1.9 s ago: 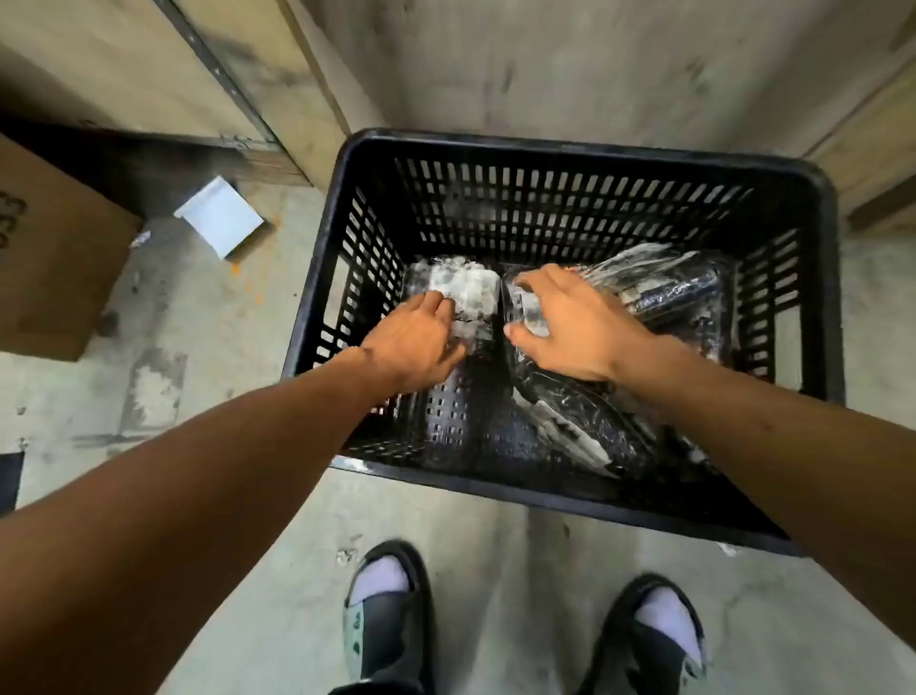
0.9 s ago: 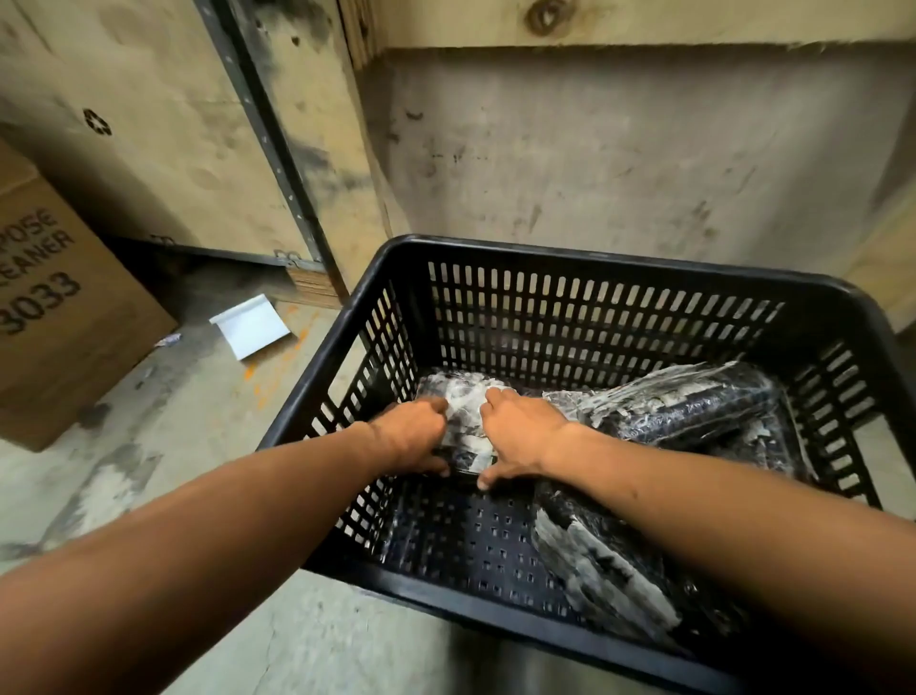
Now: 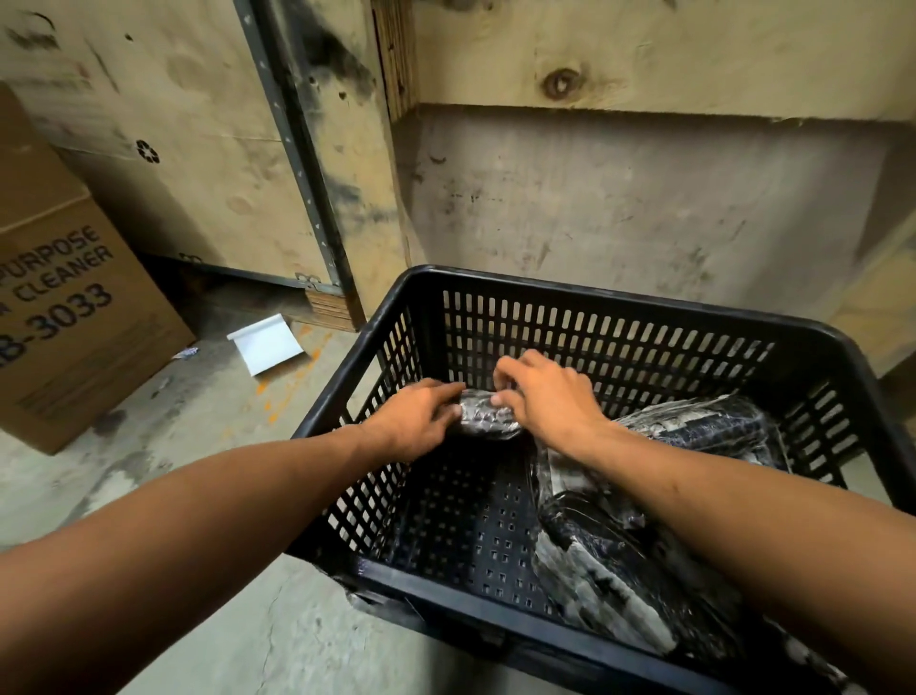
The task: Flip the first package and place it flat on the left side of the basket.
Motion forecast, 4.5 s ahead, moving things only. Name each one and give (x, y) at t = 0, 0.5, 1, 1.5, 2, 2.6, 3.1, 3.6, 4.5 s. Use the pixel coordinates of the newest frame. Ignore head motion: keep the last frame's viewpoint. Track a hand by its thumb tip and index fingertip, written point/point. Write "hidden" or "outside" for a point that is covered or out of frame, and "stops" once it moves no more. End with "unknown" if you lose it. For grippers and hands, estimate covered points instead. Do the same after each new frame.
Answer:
black wrapped package with white label: (479, 414) (484, 400) (494, 383) (520, 342) (490, 366) (476, 417) (472, 422) (475, 429) (475, 444)
left hand: (460, 411)/(463, 379) (459, 397)/(476, 357) (487, 325)/(487, 302) (490, 359)/(483, 276) (462, 343)/(455, 265) (475, 424)/(437, 355) (468, 440)/(450, 376) (462, 457)/(457, 389) (466, 460)/(470, 409)
right hand: (489, 395)/(496, 384) (512, 382)/(490, 361) (528, 330)/(510, 313) (581, 302)/(563, 275) (522, 364)/(516, 279) (493, 421)/(516, 365) (477, 492)/(507, 387) (481, 474)/(500, 408) (508, 452)/(493, 417)

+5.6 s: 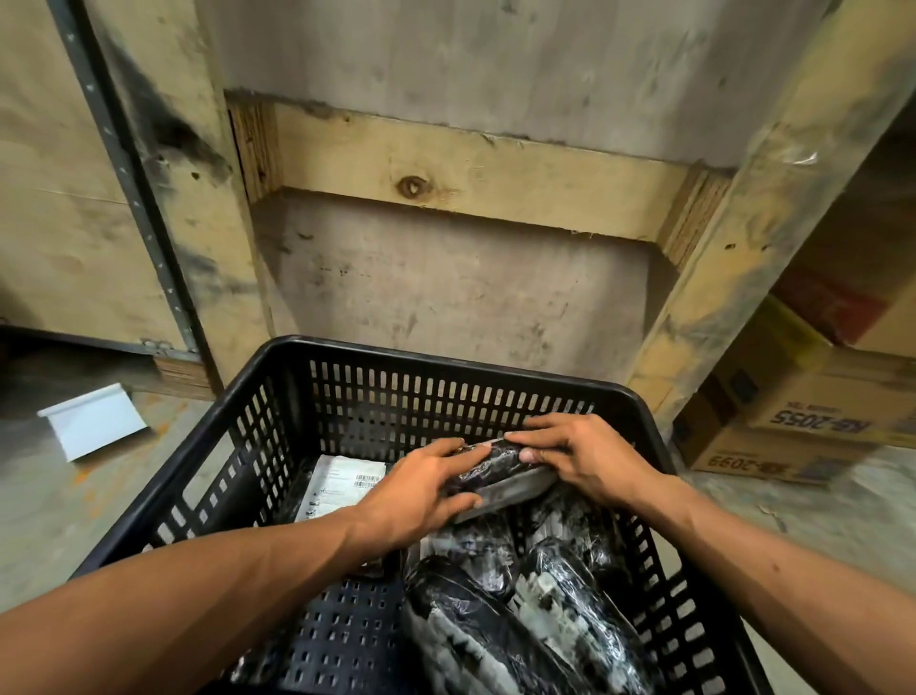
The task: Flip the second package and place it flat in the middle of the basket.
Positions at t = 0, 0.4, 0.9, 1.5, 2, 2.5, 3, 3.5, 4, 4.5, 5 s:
black wrapped package with white label: (498, 476) (488, 477) (428, 420) (370, 455) (343, 493) (338, 490) (335, 492) (333, 486) (313, 495) stops
black wrapped package with white label: (479, 638) (479, 638) (479, 638) (479, 638) (479, 638) (479, 638) (479, 638) (479, 638) (479, 638) (468, 624) (444, 587)
left hand: (476, 491)/(485, 436) (461, 455)/(477, 421) (413, 438)/(400, 359) (359, 473)/(373, 388) (331, 496)/(332, 426) (322, 494)/(325, 439) (326, 533)/(314, 450) (322, 528)/(315, 447) (369, 540)/(371, 470) (430, 619)/(455, 573) (400, 581)/(424, 504)
right hand: (522, 453)/(504, 431) (517, 457)/(489, 413) (478, 389)/(463, 355) (421, 479)/(424, 378) (381, 499)/(384, 445) (363, 494)/(371, 446) (346, 538)/(356, 459) (349, 542)/(356, 467) (410, 540)/(395, 481) (458, 652)/(459, 581) (448, 570)/(442, 533)

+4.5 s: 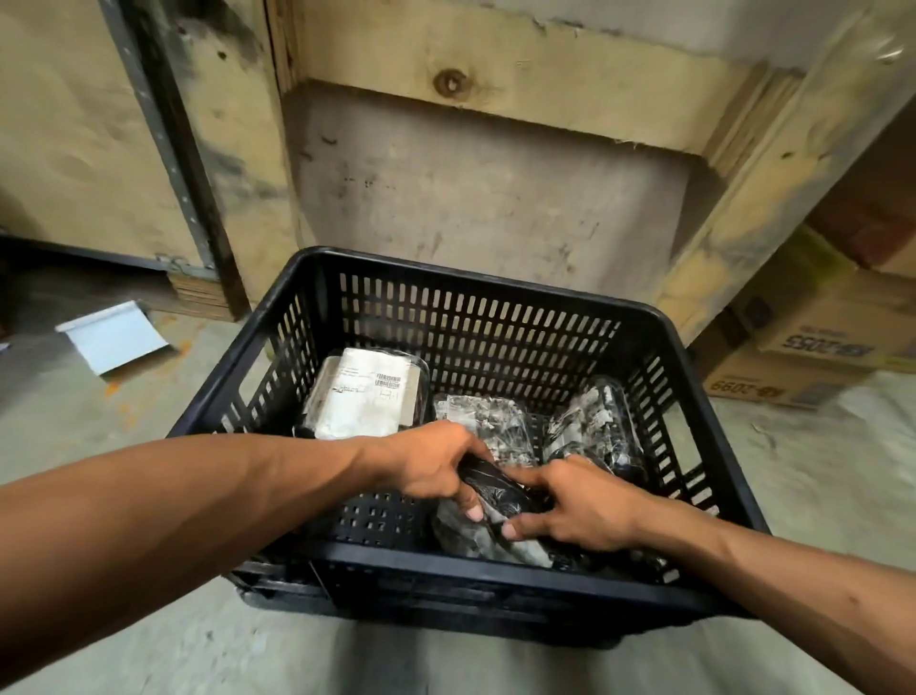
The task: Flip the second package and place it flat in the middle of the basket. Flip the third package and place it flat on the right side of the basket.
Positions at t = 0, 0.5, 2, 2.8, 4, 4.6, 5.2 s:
black wrapped package with white label: (504, 513) (494, 476) (442, 371) (422, 361) (368, 378) stops
left hand: (470, 508)/(488, 473) (451, 471)/(468, 407) (424, 359)/(391, 284) (403, 369)/(379, 309) (379, 393)/(351, 321) (376, 390)/(350, 323) (479, 446)/(482, 418)
right hand: (500, 532)/(493, 479) (500, 459)/(484, 433) (474, 385)/(484, 329) (427, 392)/(461, 316) (376, 407)/(392, 337) (373, 406)/(390, 340) (503, 450)/(492, 397)

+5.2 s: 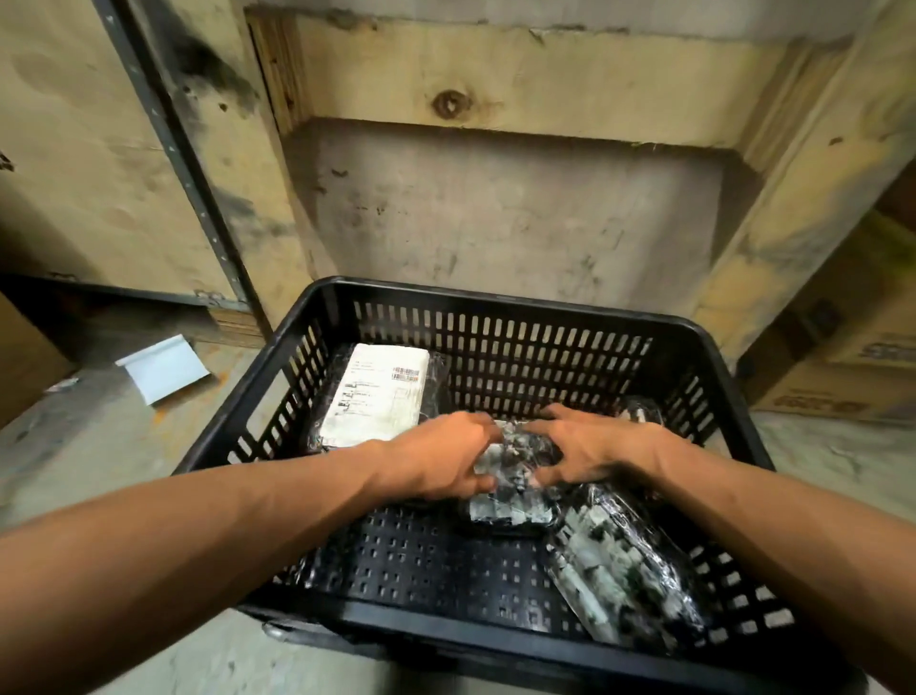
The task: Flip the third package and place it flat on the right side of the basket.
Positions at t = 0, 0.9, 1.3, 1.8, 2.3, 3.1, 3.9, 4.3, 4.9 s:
black wrapped package with white label: (512, 477) (507, 457) (518, 445) (525, 407) (486, 376) (536, 420) (514, 455) stops
left hand: (495, 479)/(500, 447) (473, 496)/(493, 454) (473, 457)/(497, 426) (499, 394)/(495, 359) (463, 354)/(455, 296) (509, 443)/(480, 365) (485, 473)/(478, 421) (518, 479)/(487, 431) (485, 499)/(487, 433)
right hand: (526, 480)/(516, 421) (526, 503)/(510, 448) (539, 464)/(513, 425) (548, 377)/(522, 349) (513, 352)/(528, 268) (547, 417)/(554, 361) (552, 470)/(530, 419) (549, 494)/(523, 427) (542, 505)/(520, 426)

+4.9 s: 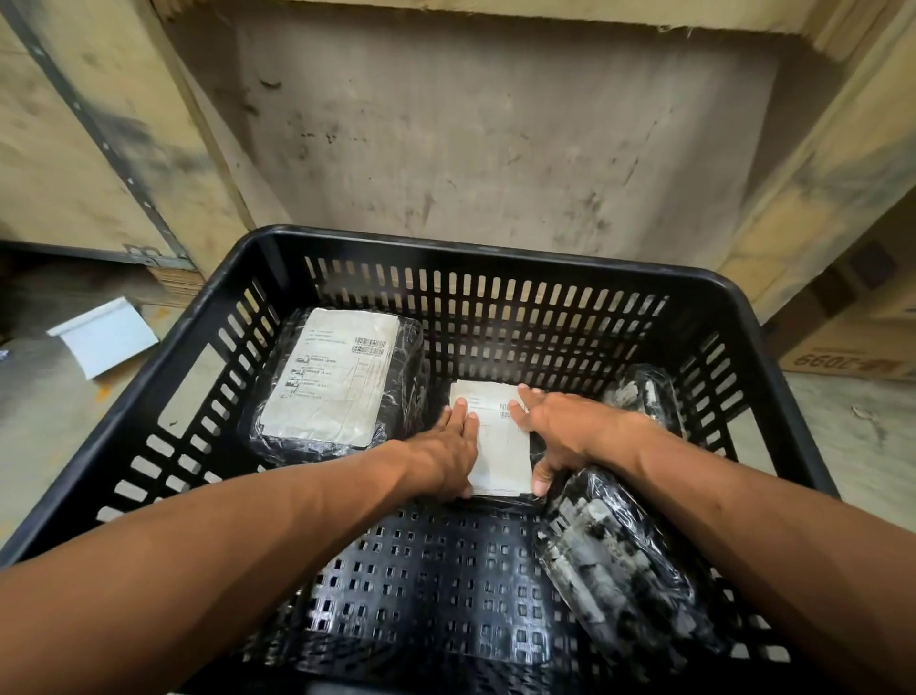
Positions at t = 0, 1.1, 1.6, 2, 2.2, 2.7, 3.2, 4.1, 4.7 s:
black wrapped package with white label: (623, 566) (614, 579) (603, 594) (526, 538) (493, 475) (510, 454) (493, 434) (481, 447) (481, 447)
left hand: (468, 481)/(471, 406) (597, 485)/(589, 484) (561, 511)/(564, 536) (474, 454)/(516, 442) (433, 430)/(471, 378) (489, 490)/(473, 359) (475, 457)/(463, 364) (477, 473)/(476, 397) (473, 474)/(474, 400)
right hand: (532, 486)/(509, 397) (612, 508)/(611, 495) (617, 556)/(593, 539) (550, 522)/(559, 437) (526, 466)/(543, 410) (552, 472)/(585, 351) (526, 488)/(550, 369) (518, 494)/(506, 401) (512, 490)/(498, 402)

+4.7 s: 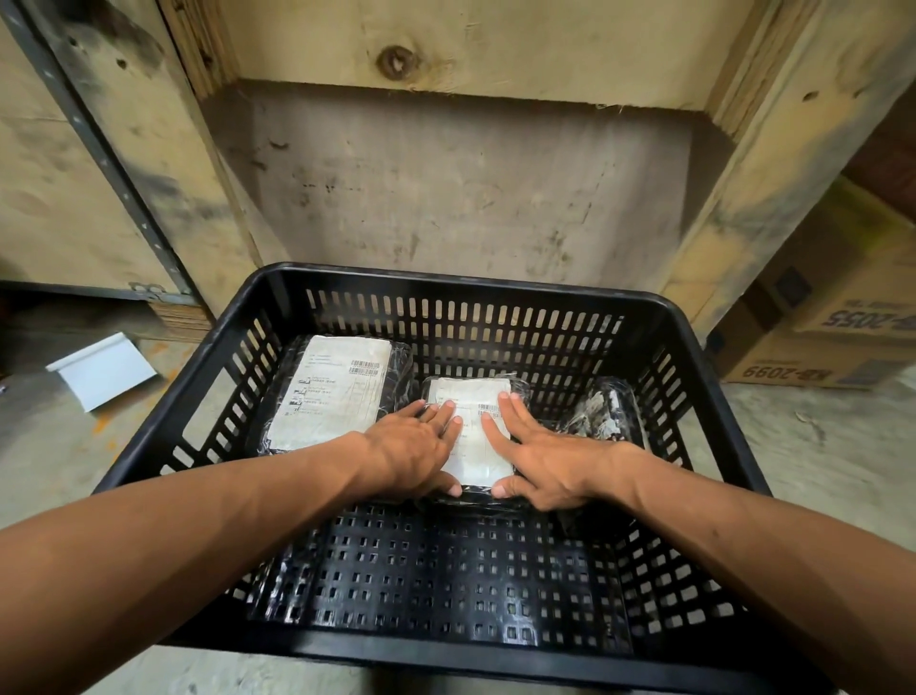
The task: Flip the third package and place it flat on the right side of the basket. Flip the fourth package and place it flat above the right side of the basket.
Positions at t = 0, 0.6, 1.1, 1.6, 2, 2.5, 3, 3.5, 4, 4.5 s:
black wrapped package with white label: (607, 420) (607, 454) (591, 448) (576, 446) (593, 434) (489, 401) (481, 406) (435, 323) (453, 353) (494, 389)
left hand: (462, 479)/(461, 414) (584, 517)/(639, 463) (592, 496)/(606, 446) (569, 475)/(578, 423) (531, 430)/(555, 375) (415, 366)/(440, 324) (448, 399)/(450, 321) (430, 355)/(355, 264) (449, 355)/(435, 263) (487, 391)/(445, 310)
right hand: (498, 492)/(482, 414) (644, 429)/(600, 414) (582, 429)/(550, 399) (553, 420)/(528, 397) (566, 362)/(539, 337) (505, 389)/(503, 331) (489, 368)/(479, 329) (468, 366)/(483, 291) (521, 336)/(534, 249) (492, 383)/(518, 314)

